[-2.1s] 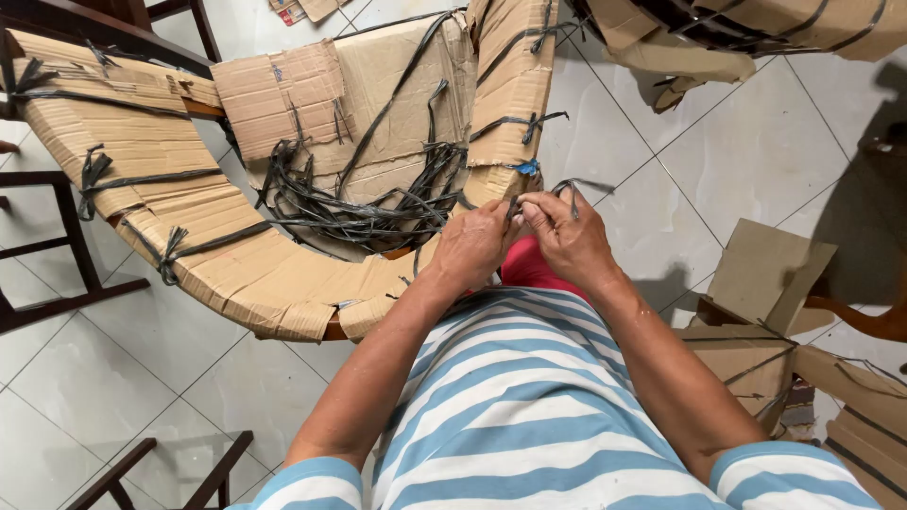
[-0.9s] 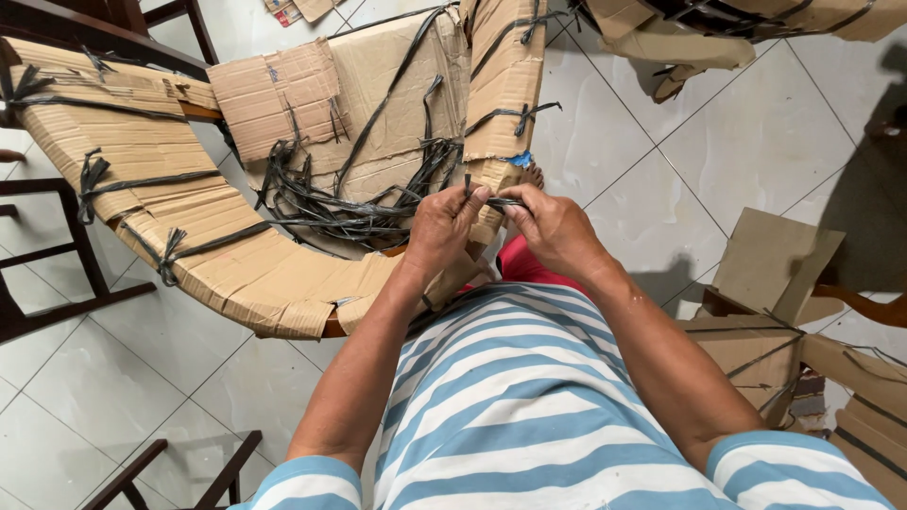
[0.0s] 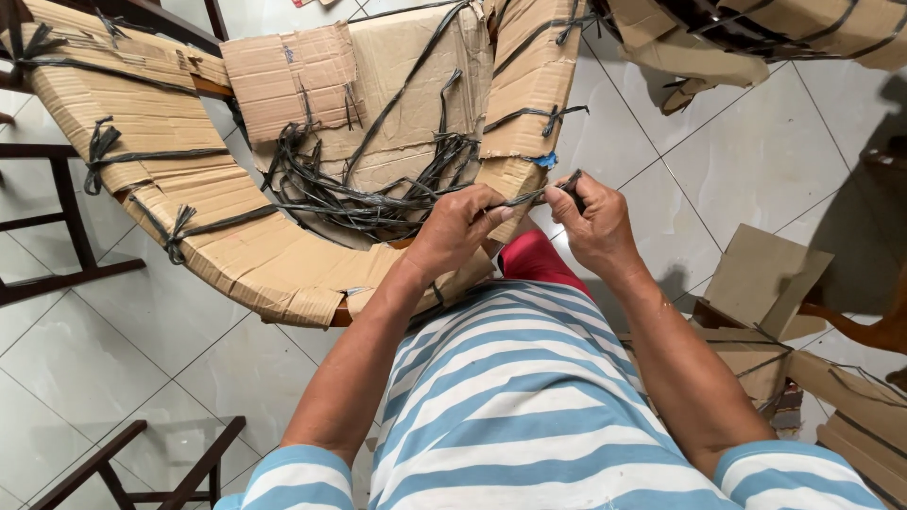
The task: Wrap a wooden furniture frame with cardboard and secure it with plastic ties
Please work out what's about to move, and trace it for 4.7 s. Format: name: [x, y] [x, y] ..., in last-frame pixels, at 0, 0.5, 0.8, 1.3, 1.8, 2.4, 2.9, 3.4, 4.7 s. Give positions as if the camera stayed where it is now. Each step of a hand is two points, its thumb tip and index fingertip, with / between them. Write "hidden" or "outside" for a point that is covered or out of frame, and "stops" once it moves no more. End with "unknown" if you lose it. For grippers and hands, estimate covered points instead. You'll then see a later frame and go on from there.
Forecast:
black plastic tie: [527, 198] [531, 187] [532, 192] [544, 204] [531, 200] [503, 191] [518, 196] [519, 200] [510, 185]
left hand: [508, 207]/[507, 208] [496, 194]/[499, 206] [492, 180]/[498, 194] [528, 185]/[529, 186] [529, 210]/[535, 206] [519, 184]/[516, 220] [517, 186]/[511, 208] [515, 188]/[515, 210] [518, 193]/[513, 197]
right hand: [548, 185]/[547, 199] [586, 172]/[569, 168] [591, 182]/[577, 184] [598, 207]/[580, 206] [556, 189]/[541, 199] [517, 216]/[504, 184] [522, 193]/[523, 194] [517, 216]/[518, 182] [523, 204]/[528, 208]

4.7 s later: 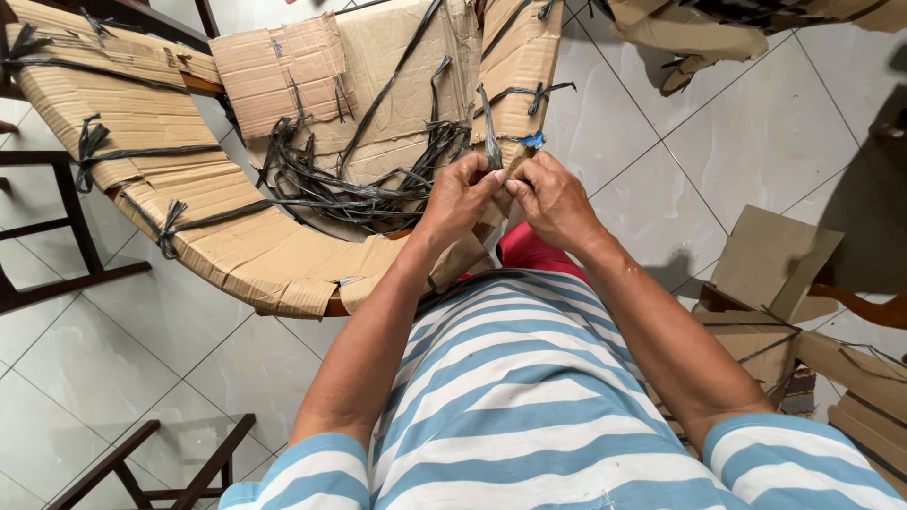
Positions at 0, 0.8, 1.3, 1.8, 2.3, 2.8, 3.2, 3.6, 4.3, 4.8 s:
black plastic tie: [497, 167] [511, 171] [502, 173] [502, 169] [491, 172] [494, 173] [501, 168] [495, 185] [489, 185] [480, 187]
left hand: [506, 175]/[502, 180] [522, 177]/[519, 195] [511, 175]/[510, 194] [503, 164]/[507, 181] [492, 179]/[495, 189] [481, 187]/[488, 172] [486, 183]/[497, 169] [485, 178]/[479, 171] [485, 192]/[472, 195] [421, 206]/[419, 213]
right hand: [510, 185]/[516, 189] [511, 184]/[517, 151] [513, 170]/[513, 185] [512, 173]/[498, 155] [494, 181]/[495, 168] [509, 178]/[501, 170] [513, 177]/[505, 164] [505, 191]/[497, 191] [498, 186]/[495, 191] [509, 178]/[502, 181]

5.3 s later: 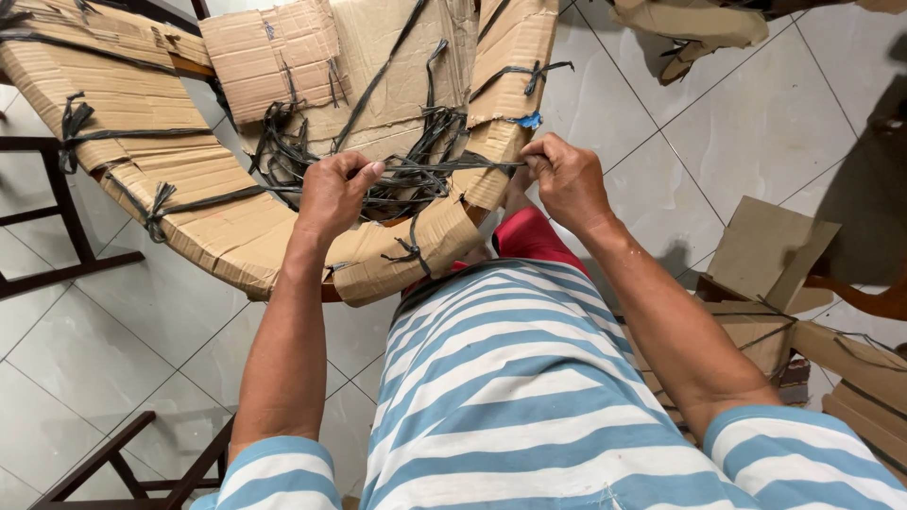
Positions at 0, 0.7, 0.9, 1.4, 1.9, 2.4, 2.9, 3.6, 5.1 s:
black plastic tie: [489, 164] [496, 167] [498, 165] [506, 172] [502, 163] [504, 173] stops
left hand: [381, 167]/[380, 173] [470, 151]/[470, 173] [471, 132]/[481, 137] [503, 150]/[510, 134] [506, 165]/[511, 159] [506, 160]/[503, 166] [498, 171]/[508, 163] [504, 174]/[502, 144] [457, 177]/[447, 169]
right hand: [530, 158]/[521, 154] [533, 166]/[521, 161] [532, 167]/[521, 161] [528, 178]/[528, 187] [507, 147]/[515, 154] [524, 168]/[521, 167] [510, 178]/[504, 172] [503, 166]/[506, 166] [528, 147]/[520, 162]

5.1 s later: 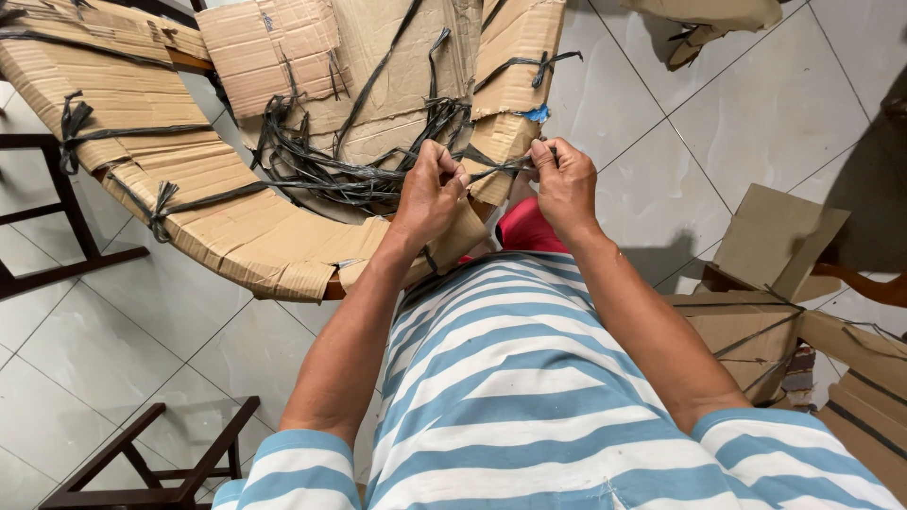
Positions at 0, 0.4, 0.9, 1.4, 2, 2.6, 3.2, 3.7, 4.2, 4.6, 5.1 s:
black plastic tie: [503, 167] [456, 170] stops
black plastic tie: hidden hidden hidden hidden [414, 141] [347, 20] [297, 299] [247, 355] [276, 281] [354, 247] [372, 229]
left hand: [462, 175]/[452, 166] [380, 194]/[369, 177] [256, 245]/[189, 255] [257, 256]/[194, 262] [253, 257]/[190, 264] [244, 254]/[185, 261] [280, 293]/[311, 271] [155, 332]/[184, 325] [288, 321]/[318, 331] [319, 349]/[338, 359] [323, 371]/[339, 382]
right hand: [533, 143]/[526, 159] [616, 148]/[605, 160] [581, 151]/[570, 165] [414, 147]/[415, 128] [414, 152]/[409, 137] [342, 0]/outside [307, 318]/[290, 312] [358, 331]/[346, 331] [267, 271]/[264, 274] [311, 199]/[307, 211] [328, 162]/[324, 174]

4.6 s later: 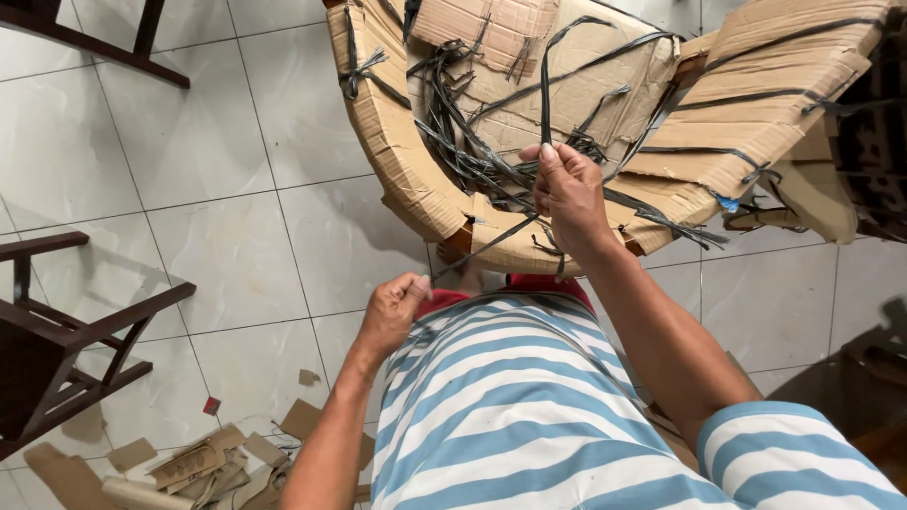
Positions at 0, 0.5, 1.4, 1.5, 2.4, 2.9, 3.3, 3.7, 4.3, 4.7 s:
black plastic tie: [539, 210] [563, 204] [583, 179] [565, 186] [573, 235] [455, 201] [411, 235] [393, 234] [392, 245] [404, 207]
left hand: [427, 278]/[435, 297] [396, 300]/[403, 318] [374, 364]/[386, 379] [390, 361]/[401, 369] [445, 244]/[451, 245] [414, 216]/[426, 209] [361, 260]/[371, 249] [311, 291]/[327, 282] [369, 241]/[388, 241] [408, 210]/[418, 220]
right hand: [544, 147]/[525, 154] [589, 127]/[568, 135] [549, 96]/[538, 102] [518, 123]/[509, 131] [470, 189]/[476, 184] [477, 183]/[484, 179] [471, 171]/[478, 169] [490, 158]/[496, 159] [545, 130]/[550, 142] [507, 169]/[513, 169]

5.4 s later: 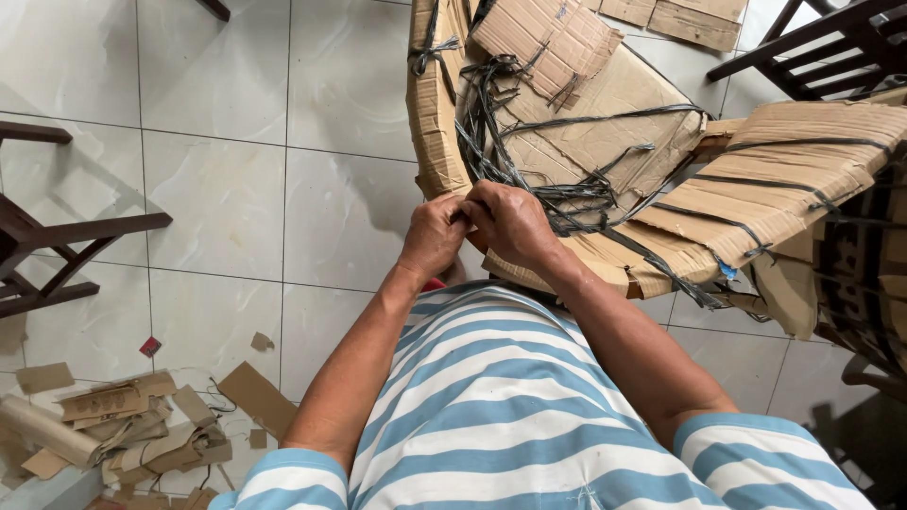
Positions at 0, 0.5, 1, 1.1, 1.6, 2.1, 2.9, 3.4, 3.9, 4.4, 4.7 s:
black plastic tie: [465, 210] [472, 200] [466, 205] [462, 206] [458, 213] [463, 216] [464, 210] [486, 207] [489, 210] [469, 212] [465, 209]
left hand: [476, 208]/[482, 213] [475, 197]/[476, 199] [454, 182]/[450, 212] [453, 184]/[454, 214] [443, 170]/[440, 185] [479, 218]/[458, 210] [451, 221]/[441, 234] [473, 214]/[468, 232] [485, 214]/[485, 204] [483, 211]/[485, 211] [479, 210]/[481, 210]
right hand: [468, 206]/[472, 206] [484, 197]/[481, 188] [463, 209]/[465, 183] [461, 208]/[459, 194] [461, 215]/[470, 217] [471, 210]/[467, 205] [483, 196]/[487, 197] [509, 204]/[512, 206] [506, 214]/[508, 215] [478, 194]/[471, 183] [478, 193]/[476, 196]

